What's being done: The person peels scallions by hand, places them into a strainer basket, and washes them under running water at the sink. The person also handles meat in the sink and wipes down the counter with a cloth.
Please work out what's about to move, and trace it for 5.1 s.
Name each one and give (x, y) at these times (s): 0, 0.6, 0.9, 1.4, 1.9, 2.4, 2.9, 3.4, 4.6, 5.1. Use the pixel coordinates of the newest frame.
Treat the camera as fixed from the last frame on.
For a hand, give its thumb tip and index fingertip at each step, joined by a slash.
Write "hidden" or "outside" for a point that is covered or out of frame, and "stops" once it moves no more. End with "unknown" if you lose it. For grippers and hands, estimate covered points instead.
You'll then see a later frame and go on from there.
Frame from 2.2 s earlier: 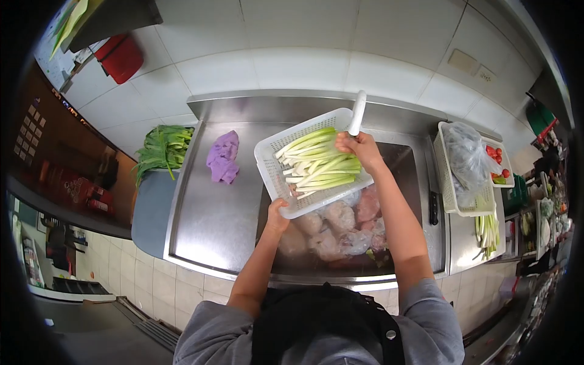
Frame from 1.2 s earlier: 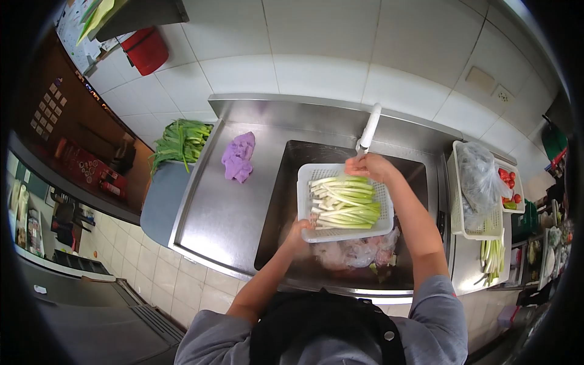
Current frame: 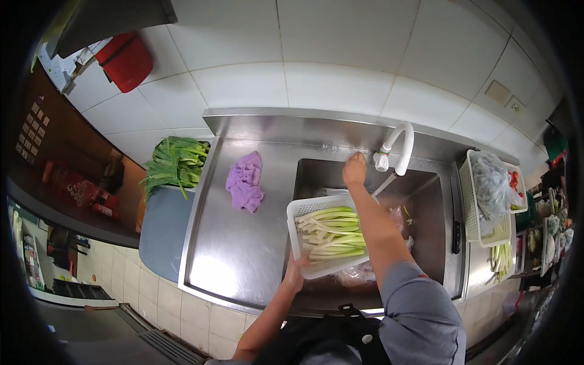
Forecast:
white strainer basket of peeled scallions: (332, 235) (335, 234) (336, 238) (330, 241) (330, 240) (336, 231) (332, 237) (330, 238) (322, 249) (224, 280)
purple cloth: (245, 182) (245, 182) (245, 182) (245, 182) (245, 182) (245, 182) (245, 182) (245, 182) (339, 152) (256, 201)
left hand: (308, 262)/(303, 244) (308, 261)/(306, 243) (310, 264)/(304, 239) (304, 270)/(300, 244) (302, 271)/(298, 245) (308, 261)/(298, 235) (306, 269)/(297, 240) (304, 268)/(294, 241) (287, 286)/(291, 267) (207, 334)/(200, 308)
right hand: (349, 162)/(352, 157) (350, 189)/(350, 182) (368, 202)/(367, 197) (338, 166)/(333, 166) (334, 174)/(329, 173) (375, 195)/(370, 193) (378, 188)/(374, 186) (333, 140)/(328, 137) (342, 166)/(336, 155) (260, 207)/(248, 195)

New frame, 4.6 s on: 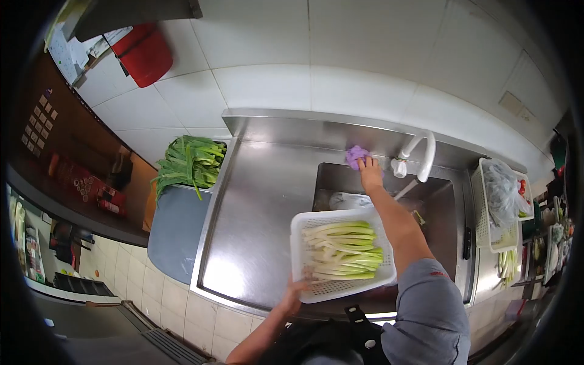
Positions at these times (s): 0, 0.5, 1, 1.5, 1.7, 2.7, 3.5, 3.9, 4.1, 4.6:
white strainer basket of peeled scallions: (342, 253) (244, 283) (222, 242) (261, 162) stops
purple cloth: (358, 157) (278, 203) (320, 168) (376, 217) (377, 218) (366, 247) (396, 200) (391, 205) (390, 200) (386, 201)
left hand: (307, 289)/(311, 271) (224, 339)/(216, 311) (204, 295)/(197, 272) (233, 193)/(230, 194) (335, 221)/(332, 206) (378, 237)/(368, 234) (404, 191)/(399, 180) (400, 196)/(397, 180) (411, 204)/(387, 185) (394, 205)/(388, 193)
right hand: (361, 171)/(356, 159) (282, 209)/(271, 197) (319, 176)/(318, 164) (384, 207)/(386, 209) (380, 208)/(382, 207) (386, 157)/(392, 162) (401, 187)/(399, 184) (402, 189)/(404, 183) (396, 193)/(400, 191) (396, 192)/(391, 198)

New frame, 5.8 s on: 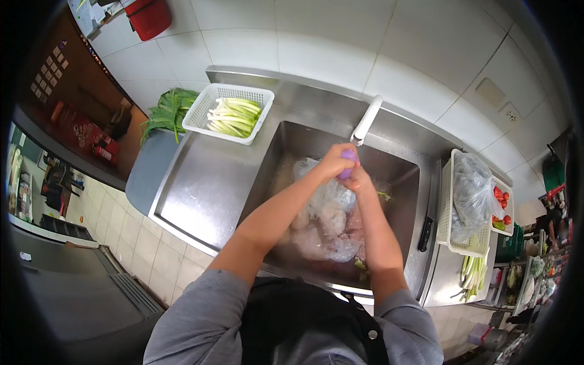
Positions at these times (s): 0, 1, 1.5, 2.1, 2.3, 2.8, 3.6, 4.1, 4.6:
purple cloth: (347, 164) (329, 179) (321, 208) (341, 237) (347, 247) (363, 271) (448, 285) stops
left hand: (353, 166)/(356, 158) (326, 161)/(324, 159) (329, 202)/(327, 200) (330, 263)/(333, 262) (335, 272)/(339, 269) (337, 301)/(351, 300) (464, 289)/(464, 286) (475, 264)/(470, 258) (481, 275)/(474, 275)
right hand: (348, 155)/(340, 152) (360, 130)/(349, 135) (336, 193)/(324, 191) (300, 240)/(301, 238) (301, 247)/(304, 243) (386, 267)/(390, 268) (481, 261)/(486, 258) (488, 268)/(490, 266) (483, 283)/(475, 275)

